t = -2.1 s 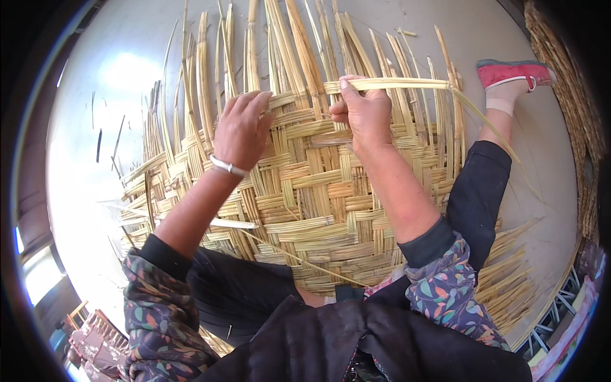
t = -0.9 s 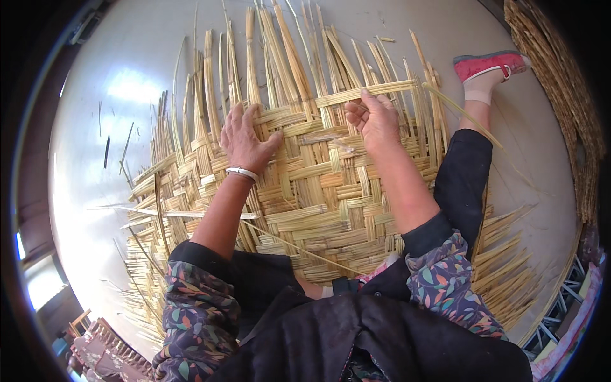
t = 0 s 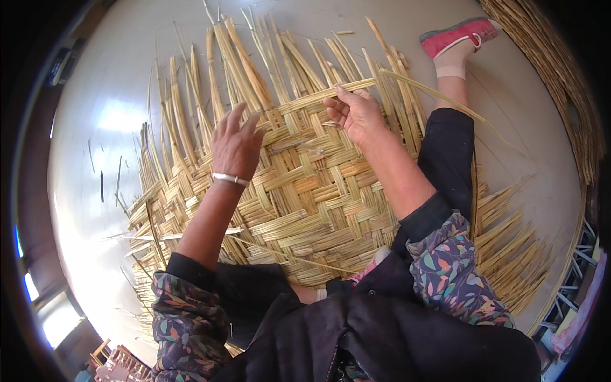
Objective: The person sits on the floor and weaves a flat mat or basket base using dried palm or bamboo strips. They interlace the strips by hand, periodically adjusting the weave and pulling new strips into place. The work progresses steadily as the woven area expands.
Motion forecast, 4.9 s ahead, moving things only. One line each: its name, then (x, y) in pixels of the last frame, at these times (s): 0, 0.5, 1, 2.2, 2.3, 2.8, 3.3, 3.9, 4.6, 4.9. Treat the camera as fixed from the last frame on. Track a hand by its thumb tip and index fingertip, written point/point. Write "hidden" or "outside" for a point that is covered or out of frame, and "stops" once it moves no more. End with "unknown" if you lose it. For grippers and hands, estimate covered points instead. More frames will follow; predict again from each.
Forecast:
flat pale reed strip: (325, 95) (315, 77) (286, 70) (305, 102) (306, 103) (315, 115) (315, 115) (315, 115) hidden hidden
long split reed strip: hidden hidden hidden hidden hidden hidden hidden hidden (472, 179) (474, 166)
thin tapered reed piece: (439, 95) (443, 98) (443, 98) (443, 98) (443, 98) (443, 98) (443, 98) (443, 98) (443, 98) (452, 91)
left hand: (263, 132)/(258, 113) (302, 99)/(294, 99) (293, 91)/(286, 99) (295, 103)/(295, 91) (295, 106)/(295, 93) (311, 128)/(298, 109) (308, 122)/(295, 103) (302, 127)/(299, 107) (378, 113)/(387, 73) (384, 89)/(375, 79)
right hand: (340, 87)/(340, 90) (331, 65)/(339, 72) (304, 69)/(313, 68) (317, 78)/(316, 72) (318, 78)/(317, 72) (324, 87)/(323, 79) (355, 117)/(352, 88) (444, 110)/(449, 93) (472, 228)/(477, 219) (477, 241)/(474, 245)

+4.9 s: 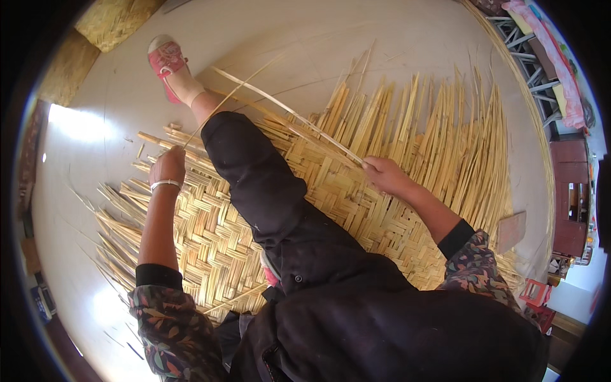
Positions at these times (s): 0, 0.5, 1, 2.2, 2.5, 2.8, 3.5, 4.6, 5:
long split reed strip: (301, 119) (374, 93) (387, 73) hidden hidden (81, 286) (171, 326) (167, 295) (174, 325)
thin tapered reed piece: (232, 93) (234, 88) (256, 146) (231, 173) stops
left hand: (184, 153)/(178, 150) (201, 158)/(198, 162) (259, 201)/(240, 182) unknown
right hand: (364, 169)/(367, 172) (435, 160)/(441, 157) (405, 112)/(405, 120) unknown

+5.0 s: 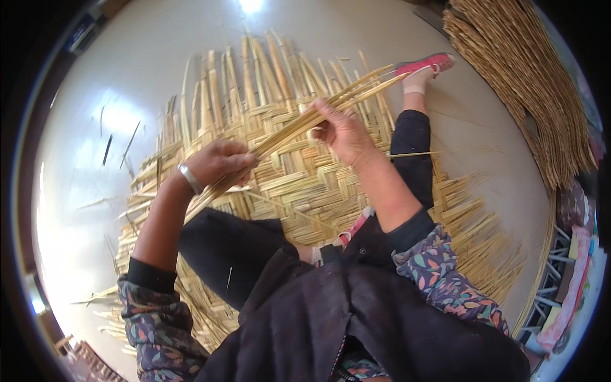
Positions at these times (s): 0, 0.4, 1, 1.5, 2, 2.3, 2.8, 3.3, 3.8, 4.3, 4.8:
long split reed strip: (239, 169) (224, 192) (185, 221) (160, 252) (160, 251) (195, 202) (208, 131) (229, 138) (168, 154) (183, 194) (171, 213)
bunch of short reed ends: (339, 102) (334, 98) (335, 51) (210, 65) (118, 106) stops
left hand: (254, 157)/(250, 169) (255, 163)/(260, 177) (260, 161)/(258, 168) (254, 185)/(256, 177) (329, 135)/(316, 145) (233, 115)/(227, 122) (197, 132)/(190, 136) (229, 147)/(222, 151) (207, 115)/(203, 120) (212, 108)/(212, 110) (208, 107)/(210, 110)
right hand: (323, 102)/(314, 108) (324, 100)/(310, 106) (292, 85)/(269, 104) outside/(267, 5) (236, 194)/(221, 172) (285, 126)/(267, 122) (332, 110)/(320, 108) (332, 96)/(323, 100) (296, 75)/(289, 84) (236, 93)/(241, 99) (230, 85)/(236, 87)

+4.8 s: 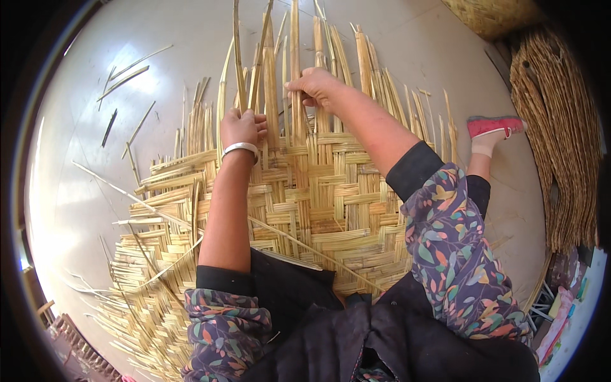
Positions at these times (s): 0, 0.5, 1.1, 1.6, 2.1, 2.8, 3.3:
long split reed strip: (198, 243) (200, 243) (193, 254) (186, 196) (226, 131) (254, 131) (254, 136)
left hand: (250, 109)/(252, 113) (249, 111)/(249, 115) (263, 109)/(265, 111) (247, 116)/(249, 119) (242, 125)/(227, 134) (338, 136)/(324, 123) (341, 129)/(327, 126)
right hand: (283, 84)/(289, 87) (277, 80)/(279, 82) (285, 44)/(277, 51) (343, 21)/(339, 17) (359, 127)/(359, 119) (383, 137)/(384, 131) (384, 126)/(386, 124)

